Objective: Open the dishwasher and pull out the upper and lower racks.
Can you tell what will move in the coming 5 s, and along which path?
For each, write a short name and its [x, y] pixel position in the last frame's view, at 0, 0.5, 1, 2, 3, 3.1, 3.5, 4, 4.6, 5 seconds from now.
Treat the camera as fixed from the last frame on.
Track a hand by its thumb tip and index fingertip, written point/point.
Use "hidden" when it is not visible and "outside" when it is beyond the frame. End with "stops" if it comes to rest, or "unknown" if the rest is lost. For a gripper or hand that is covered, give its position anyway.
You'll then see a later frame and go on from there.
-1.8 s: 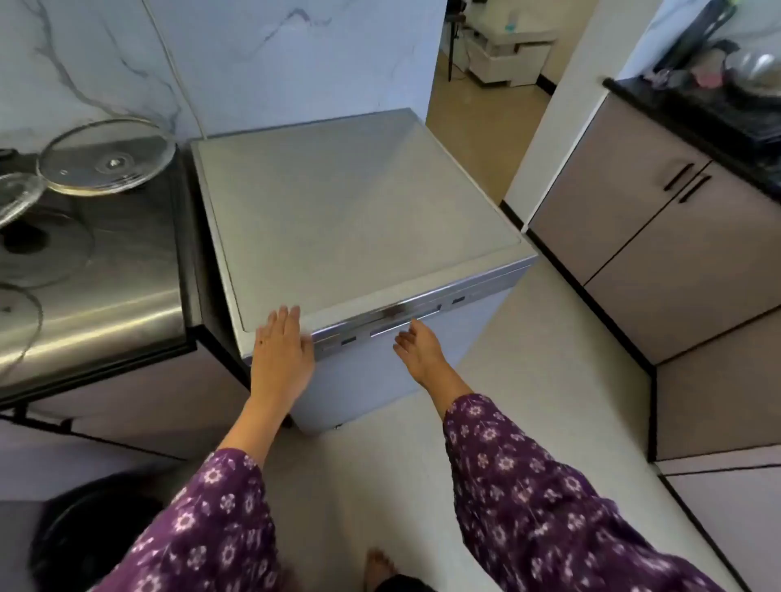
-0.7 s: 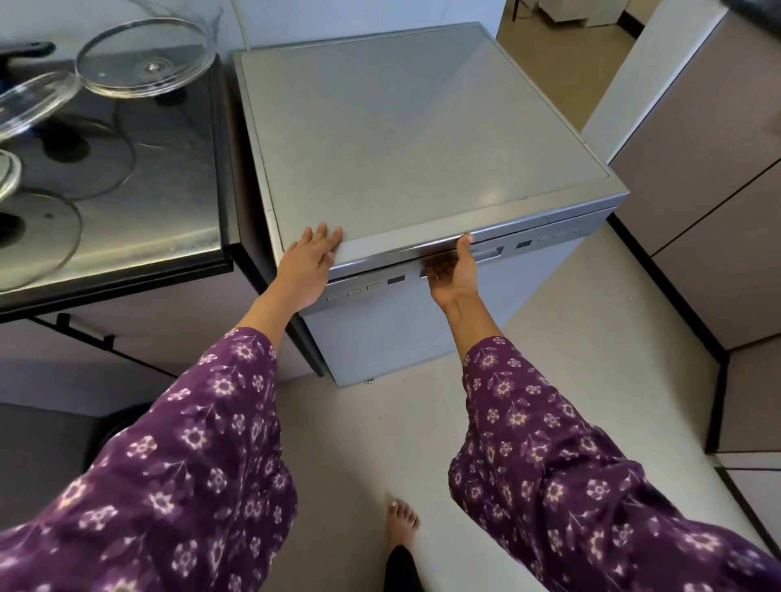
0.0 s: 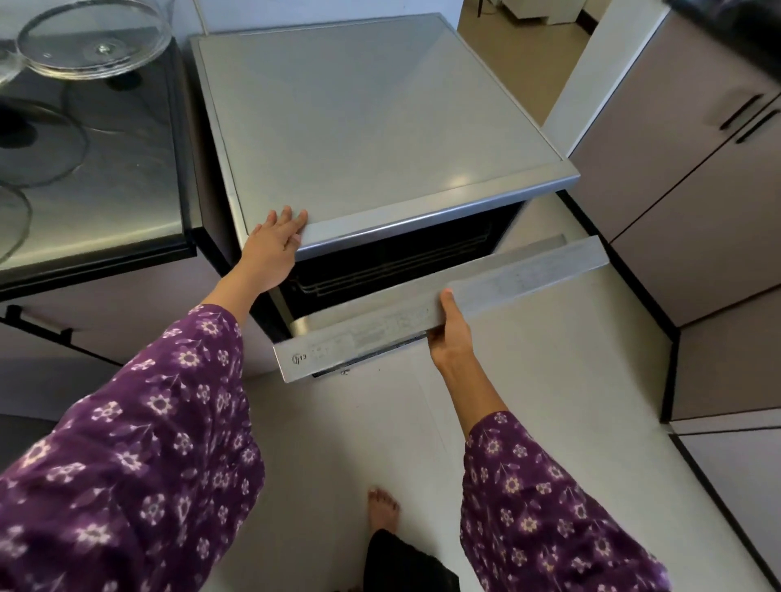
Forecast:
silver dishwasher door: [433, 315] [446, 393] [445, 418] [437, 433] [421, 423] [419, 423] stops
left hand: [294, 231]/[300, 208] [296, 232]/[302, 208] [295, 252]/[292, 232] [389, 532]/[382, 511] [392, 564]/[381, 522] [393, 564]/[380, 522] [393, 560]/[382, 522] [406, 521]/[399, 488] [375, 332]/[358, 320] [345, 279]/[343, 283]
right hand: [439, 293]/[435, 298] [473, 427]/[479, 435] [480, 473]/[489, 477] [476, 534]/[482, 535] [459, 540]/[464, 534] [458, 539]/[463, 533] [457, 539]/[461, 532] [454, 494]/[464, 488] [410, 313]/[409, 312] [401, 263]/[399, 263]

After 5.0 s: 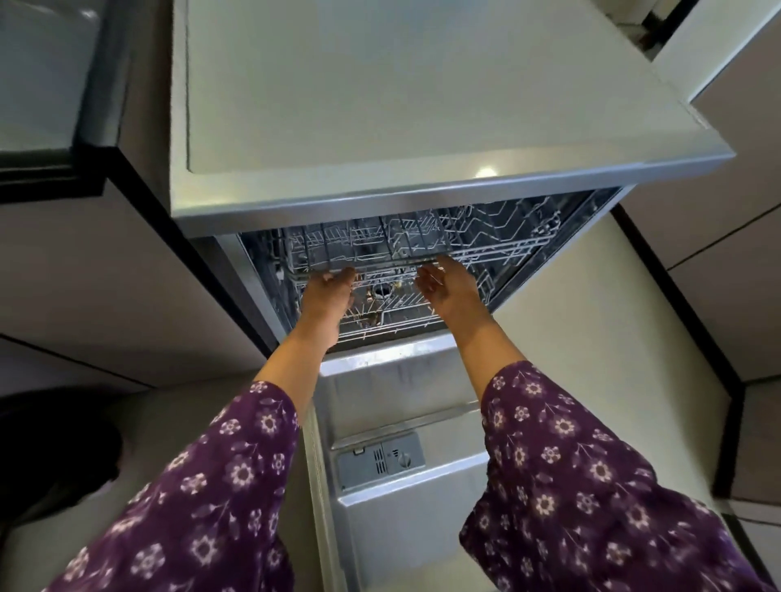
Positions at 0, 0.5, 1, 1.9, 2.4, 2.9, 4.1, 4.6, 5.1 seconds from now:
lower wire dishwasher rack: [390, 305] [390, 305] [386, 298] [402, 348] [414, 406] [419, 432] [421, 453] stops
upper wire dishwasher rack: [415, 238] [415, 238] [415, 238] [415, 238] [415, 238] [415, 238] [409, 234] [417, 246] [436, 296]
left hand: [351, 270]/[349, 276] [334, 296]/[342, 298] [338, 321]/[343, 323] [365, 466]/[370, 430] [374, 583]/[381, 531] outside/[390, 568] [361, 307]/[356, 249] [367, 348]/[369, 298] [390, 471]/[398, 407]
right hand: [433, 259]/[430, 258] [433, 308]/[433, 304] [404, 311]/[403, 308] [437, 422]/[437, 416] [462, 530]/[469, 524] [476, 574]/[482, 566] [430, 251]/[427, 254] [441, 294]/[439, 294] [476, 397]/[474, 393]

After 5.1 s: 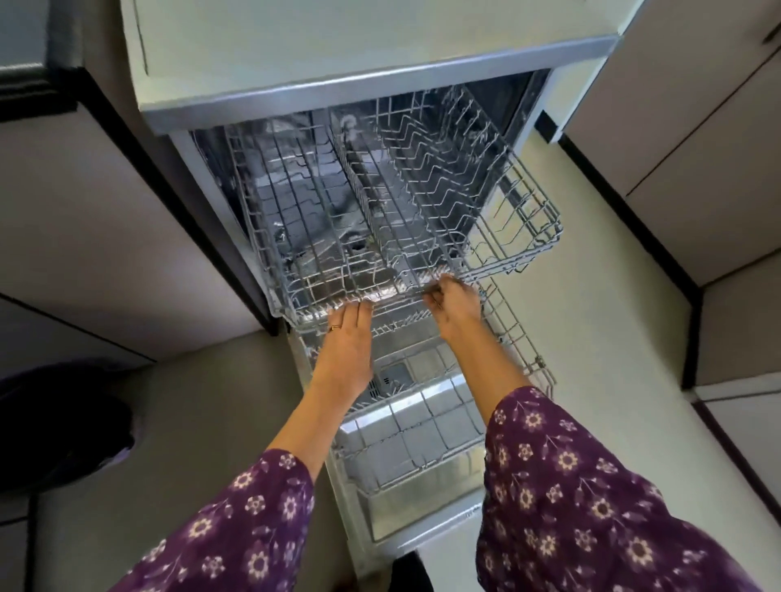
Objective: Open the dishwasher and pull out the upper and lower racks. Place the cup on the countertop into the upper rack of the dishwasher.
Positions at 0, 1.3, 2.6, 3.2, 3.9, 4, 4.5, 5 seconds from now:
upper wire dishwasher rack: [390, 207] [431, 291] [408, 266] stops
left hand: [366, 345]/[364, 289] [421, 491]/[420, 427] outside/[36, 473] unknown
right hand: [435, 284]/[433, 280] [498, 398]/[494, 401] [270, 376]/[272, 402] unknown

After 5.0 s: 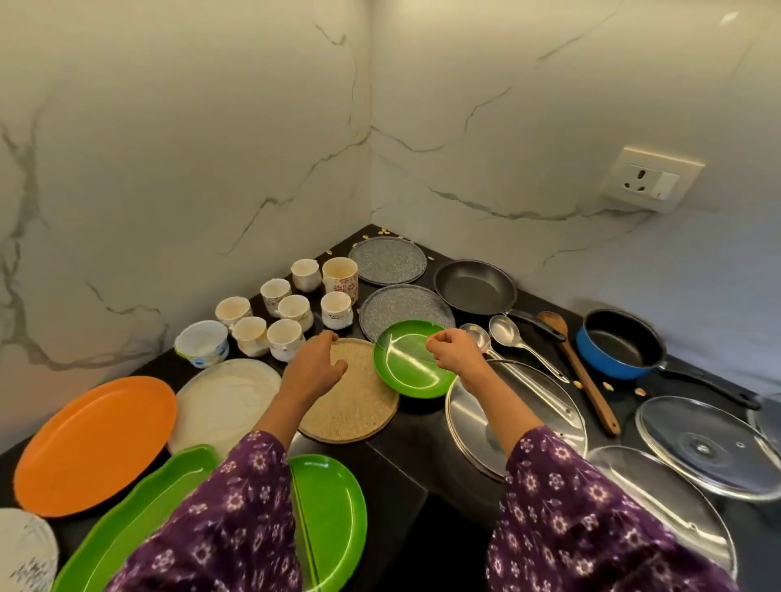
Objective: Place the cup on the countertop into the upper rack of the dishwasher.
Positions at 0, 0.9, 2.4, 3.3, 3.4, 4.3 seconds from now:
small white cup: [337, 309] [336, 308] [779, 504] hidden outside outside
left hand: [345, 360]/[334, 334] [316, 312]/[306, 295] [674, 498]/[662, 456] outside outside outside
right hand: [424, 345]/[426, 347] [332, 312]/[353, 292] [739, 510]/outside unknown

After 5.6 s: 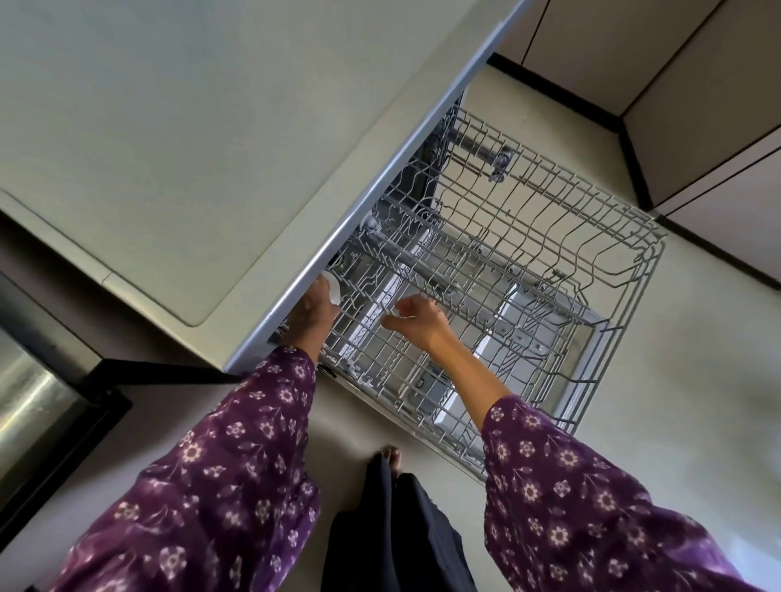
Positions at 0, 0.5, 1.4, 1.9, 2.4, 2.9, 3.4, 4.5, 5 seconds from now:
small white cup: [328, 289] [326, 296] hidden hidden hidden hidden hidden hidden [311, 305]
small white cup: hidden hidden hidden hidden hidden hidden hidden [119, 489] [391, 374]
left hand: [334, 303]/[311, 270] [350, 316]/[294, 274] unknown

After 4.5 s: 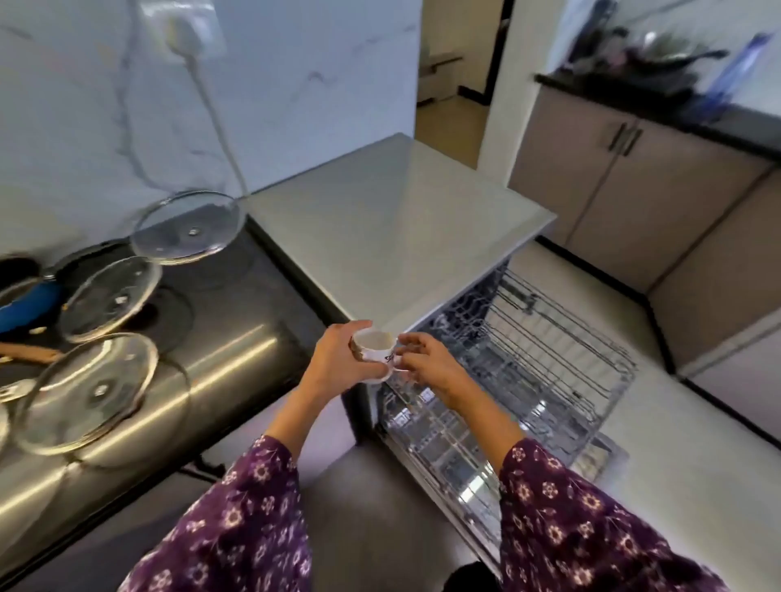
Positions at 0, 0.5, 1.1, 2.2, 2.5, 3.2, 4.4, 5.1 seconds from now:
small white cup: [373, 352] [450, 374] [421, 365] [412, 377] [412, 377] hidden hidden hidden
left hand: [388, 369]/[374, 329] [461, 375]/[440, 360] [405, 385]/[396, 373] [408, 390]/[397, 377] [394, 392]/[381, 378] outside outside outside
right hand: [397, 362]/[395, 345] [459, 375]/[447, 379] [420, 378]/[417, 352] [432, 384]/[418, 357] [409, 376]/[406, 361] [25, 507]/[10, 489] outside outside

